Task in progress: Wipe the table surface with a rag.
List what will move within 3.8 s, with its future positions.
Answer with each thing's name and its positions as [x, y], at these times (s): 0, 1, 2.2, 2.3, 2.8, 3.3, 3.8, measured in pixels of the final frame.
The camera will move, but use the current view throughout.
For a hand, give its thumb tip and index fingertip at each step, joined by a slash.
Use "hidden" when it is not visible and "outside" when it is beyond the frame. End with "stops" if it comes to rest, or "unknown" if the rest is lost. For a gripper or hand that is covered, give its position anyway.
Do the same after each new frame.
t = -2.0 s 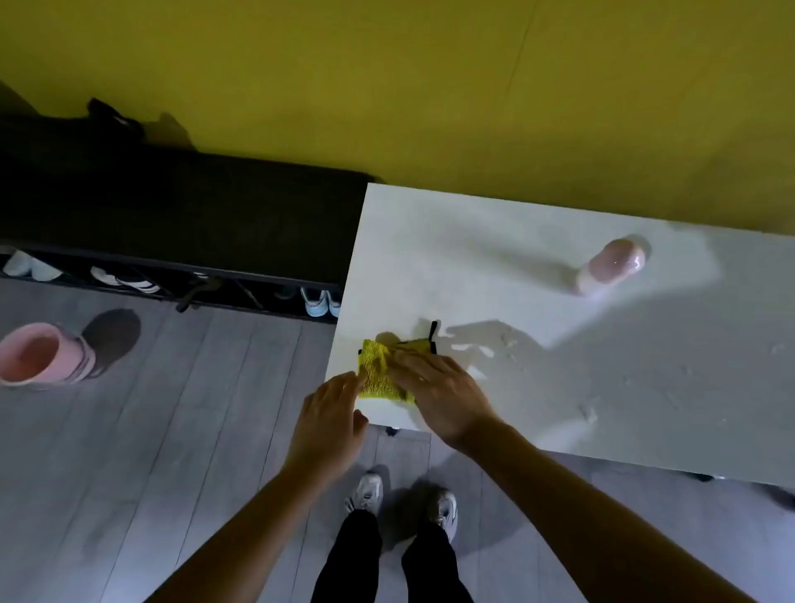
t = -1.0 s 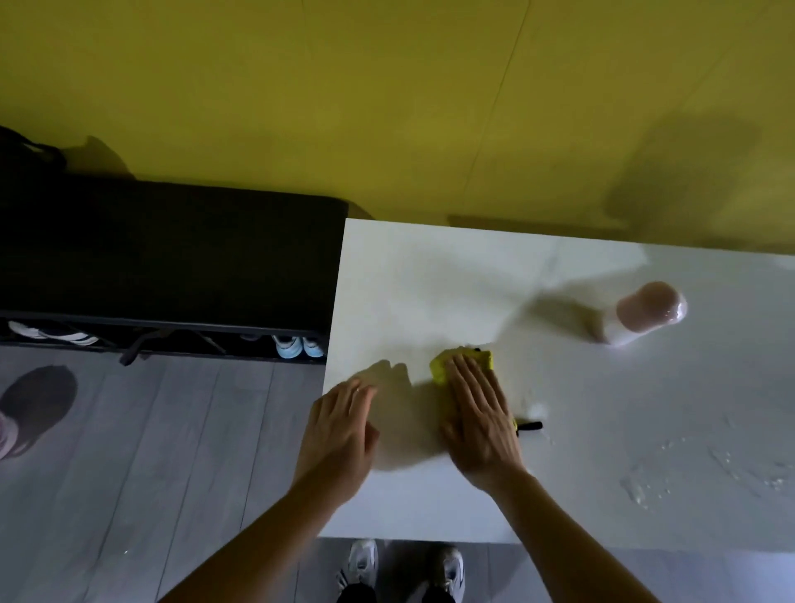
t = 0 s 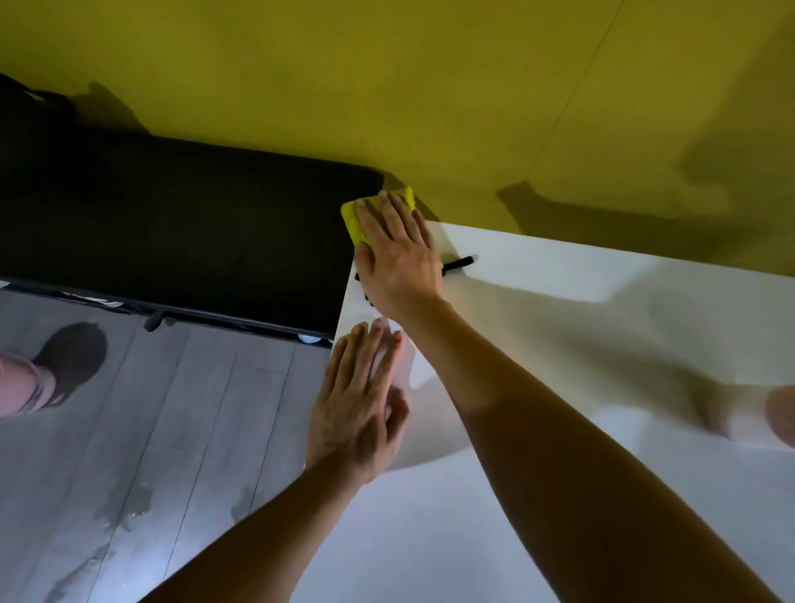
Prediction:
yellow rag with black loop: [389, 236] [533, 313] [468, 358] [364, 345] [603, 363] [440, 261] [368, 298]
left hand: [396, 387]/[388, 331] [382, 391]/[379, 350] [352, 502]/[349, 442] [352, 502]/[346, 442] stops
right hand: [361, 242]/[366, 202] [512, 317]/[526, 278] [440, 364]/[459, 316] [334, 355]/[342, 307] [584, 343]/[622, 318] [413, 263]/[430, 225] [339, 308]/[348, 262]

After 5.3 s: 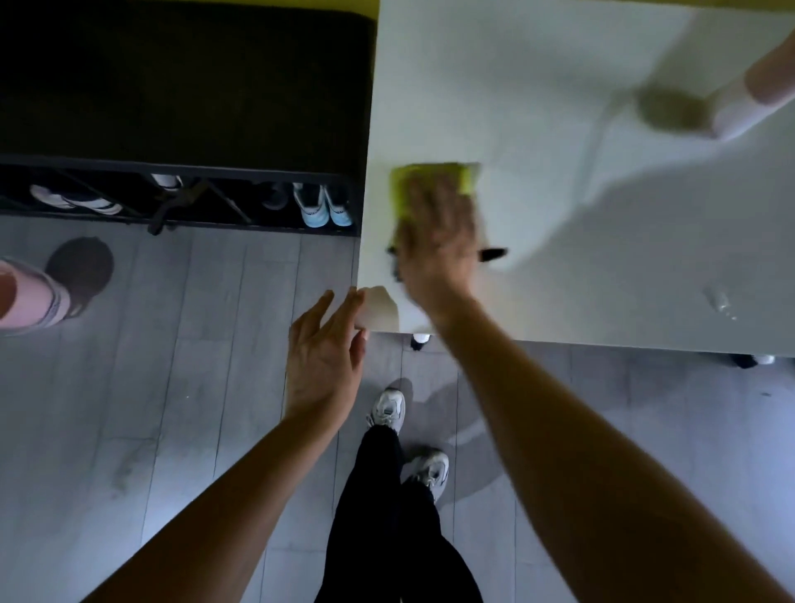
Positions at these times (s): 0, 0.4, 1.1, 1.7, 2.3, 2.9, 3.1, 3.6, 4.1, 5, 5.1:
yellow rag with black loop: [435, 214] [567, 258] [569, 287] [560, 285] [598, 244] [721, 240] [554, 180] [644, 141] [648, 77] [634, 38] [581, 68]
left hand: [362, 331]/[354, 292] [360, 338]/[353, 297] [399, 324]/[399, 280] [457, 297]/[463, 263] [509, 252]/[499, 214] [499, 246]/[487, 202] [496, 244]/[481, 203] [494, 248]/[479, 204] [490, 236]/[481, 204] [499, 168]/[496, 123] [501, 167]/[496, 120]
right hand: [410, 220]/[419, 180] [542, 261]/[559, 222] [546, 288]/[564, 250] [528, 294]/[555, 244] [568, 250]/[589, 201] [704, 225]/[736, 196] [531, 184]/[535, 141] [617, 136]/[642, 107] [621, 77]/[643, 44] [608, 36]/outside [553, 76]/[568, 33]

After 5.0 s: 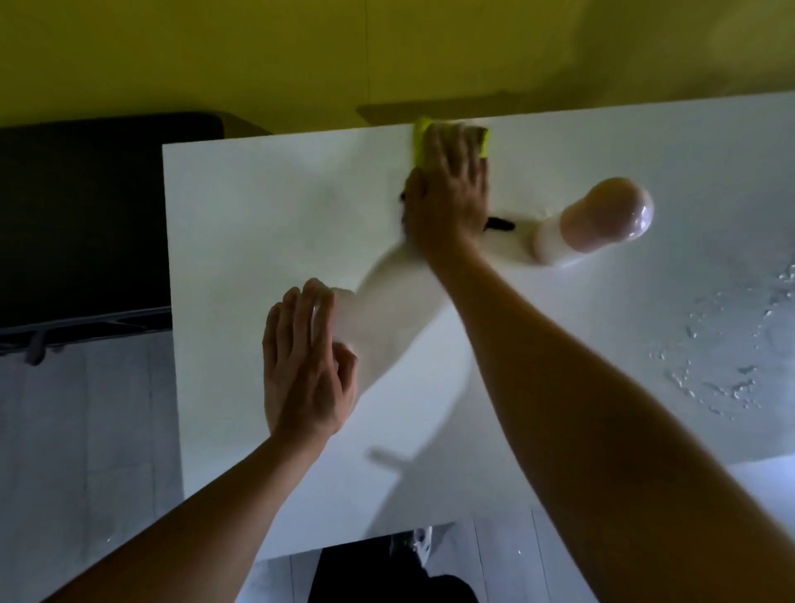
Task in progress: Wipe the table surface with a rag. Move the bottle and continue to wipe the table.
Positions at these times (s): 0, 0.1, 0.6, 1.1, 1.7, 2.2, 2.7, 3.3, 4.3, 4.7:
yellow rag with black loop: [448, 170] [396, 217] [555, 342] [584, 348] [584, 347] [552, 222] [619, 147] [567, 169] [562, 260] [597, 307]
pink and white bottle: [594, 221] [594, 221] [594, 221] [578, 221] [332, 229] stops
left hand: [329, 342]/[316, 293] [330, 341]/[314, 291] [394, 321]/[360, 283] [597, 252]/[558, 218] [375, 254]/[314, 241] [418, 313]/[401, 267] [415, 307]/[399, 262] [417, 305]/[399, 260] [398, 353]/[391, 310] [399, 395]/[383, 347]
right hand: [419, 175]/[440, 129] [367, 232]/[374, 182] [527, 345]/[546, 300] [559, 355]/[573, 310] [555, 353]/[573, 309] [527, 224]/[547, 181] [601, 135]/[622, 101] [540, 176]/[557, 131] [537, 268]/[555, 222] [558, 320]/[583, 271]

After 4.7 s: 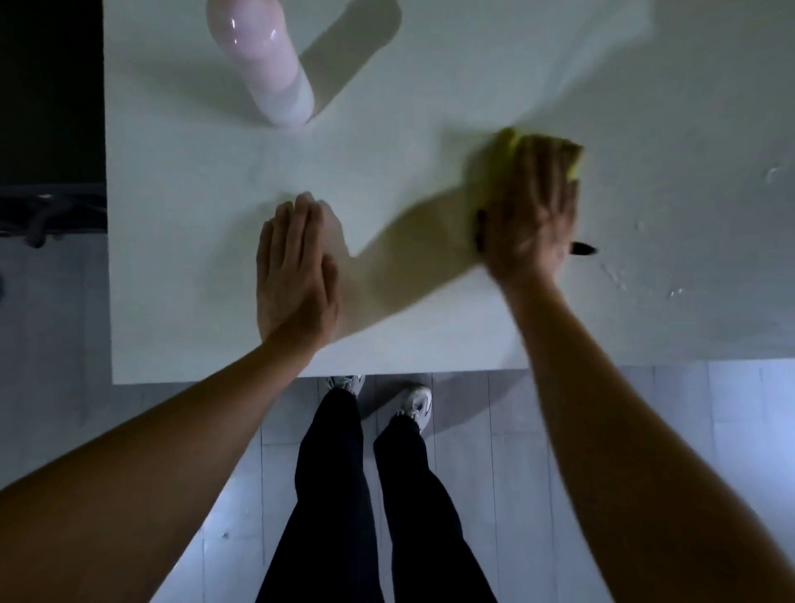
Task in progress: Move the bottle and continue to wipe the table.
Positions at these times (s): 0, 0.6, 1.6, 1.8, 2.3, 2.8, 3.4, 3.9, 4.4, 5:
yellow rag with black loop: [537, 189] [439, 283] [656, 327] [733, 332] [607, 285] [565, 241] [698, 216] outside [546, 170] [547, 110]
left hand: [319, 254]/[306, 202] [314, 254]/[306, 205] [468, 298]/[475, 244] [497, 285]/[501, 236] [493, 277]/[488, 233] stops
right hand: [495, 201]/[528, 150] [415, 301]/[427, 247] [631, 323]/[665, 284] [713, 326]/[748, 294] [573, 303]/[605, 248] [539, 246]/[554, 194] [669, 213]/[714, 166] [786, 179]/outside [527, 185]/[530, 133] [522, 121]/[523, 72]

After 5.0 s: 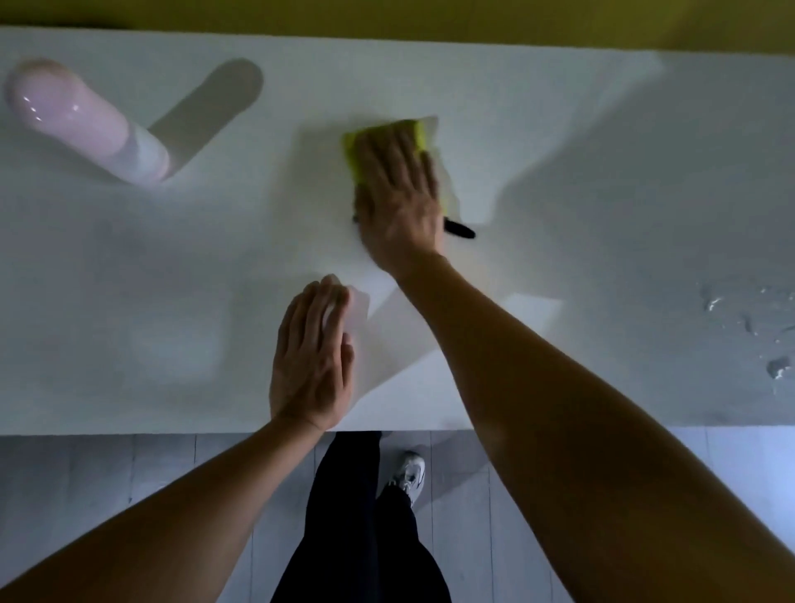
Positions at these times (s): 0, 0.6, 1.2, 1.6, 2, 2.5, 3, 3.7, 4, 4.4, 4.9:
yellow rag with black loop: [394, 175] [559, 134] [557, 71] [331, 46] [590, 77] [492, 137] [403, 239] [499, 347] [639, 369] [689, 373] outside
left hand: [339, 332]/[336, 286] [333, 186]/[327, 133] [337, 181]/[327, 132] [334, 180]/[324, 131] [334, 183]/[325, 131] [331, 184]/[326, 134] [330, 186]/[329, 136] [440, 317]/[439, 270] [524, 333]/[530, 284] [548, 314]/[557, 265] [536, 310]/[534, 260]
right hand: [365, 187]/[370, 140] [534, 114]/[570, 83] [531, 50]/[561, 16] [299, 53]/[295, 7] [569, 60]/[601, 26] [460, 155]/[487, 100] [372, 251]/[388, 205] [466, 360]/[481, 312] [611, 375]/[636, 328] [656, 372]/[695, 330] [769, 338]/outside

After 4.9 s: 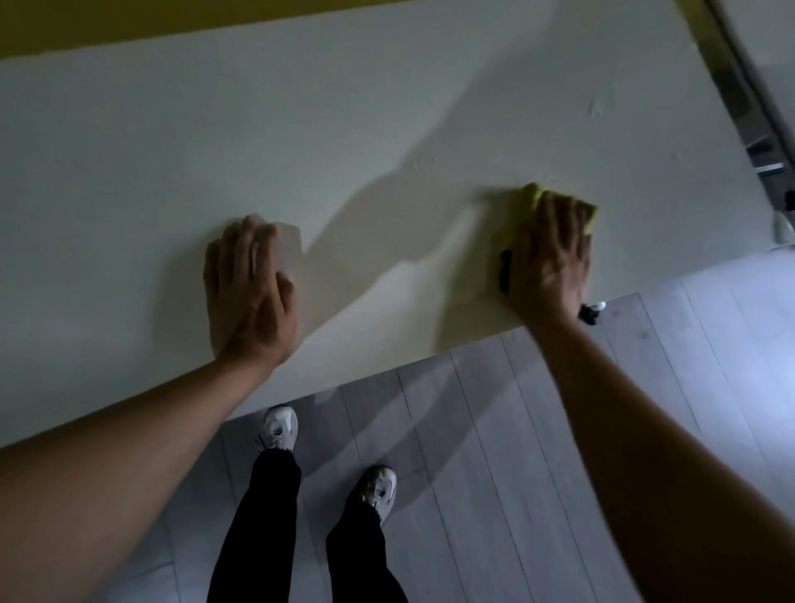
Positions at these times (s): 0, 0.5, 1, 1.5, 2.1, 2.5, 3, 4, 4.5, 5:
yellow rag with black loop: [553, 242] [348, 226] [407, 192] [499, 156] [431, 120] [307, 116] [389, 63] [297, 24] [305, 47] [444, 91]
left hand: [276, 273]/[262, 225] [271, 268]/[260, 226] [271, 270]/[260, 221] [269, 265]/[258, 219] [266, 243]/[257, 217] [242, 148]/[225, 104] [249, 129]/[232, 86] [233, 128]/[220, 84] stops
right hand: [519, 240]/[549, 199] [325, 246]/[324, 196] [378, 212]/[394, 150] [475, 147]/[496, 112] [405, 124]/[415, 81] [281, 127]/[286, 83] [361, 55]/[379, 21] [279, 35]/[271, 2] [282, 57]/[286, 19] [417, 80]/[432, 53]

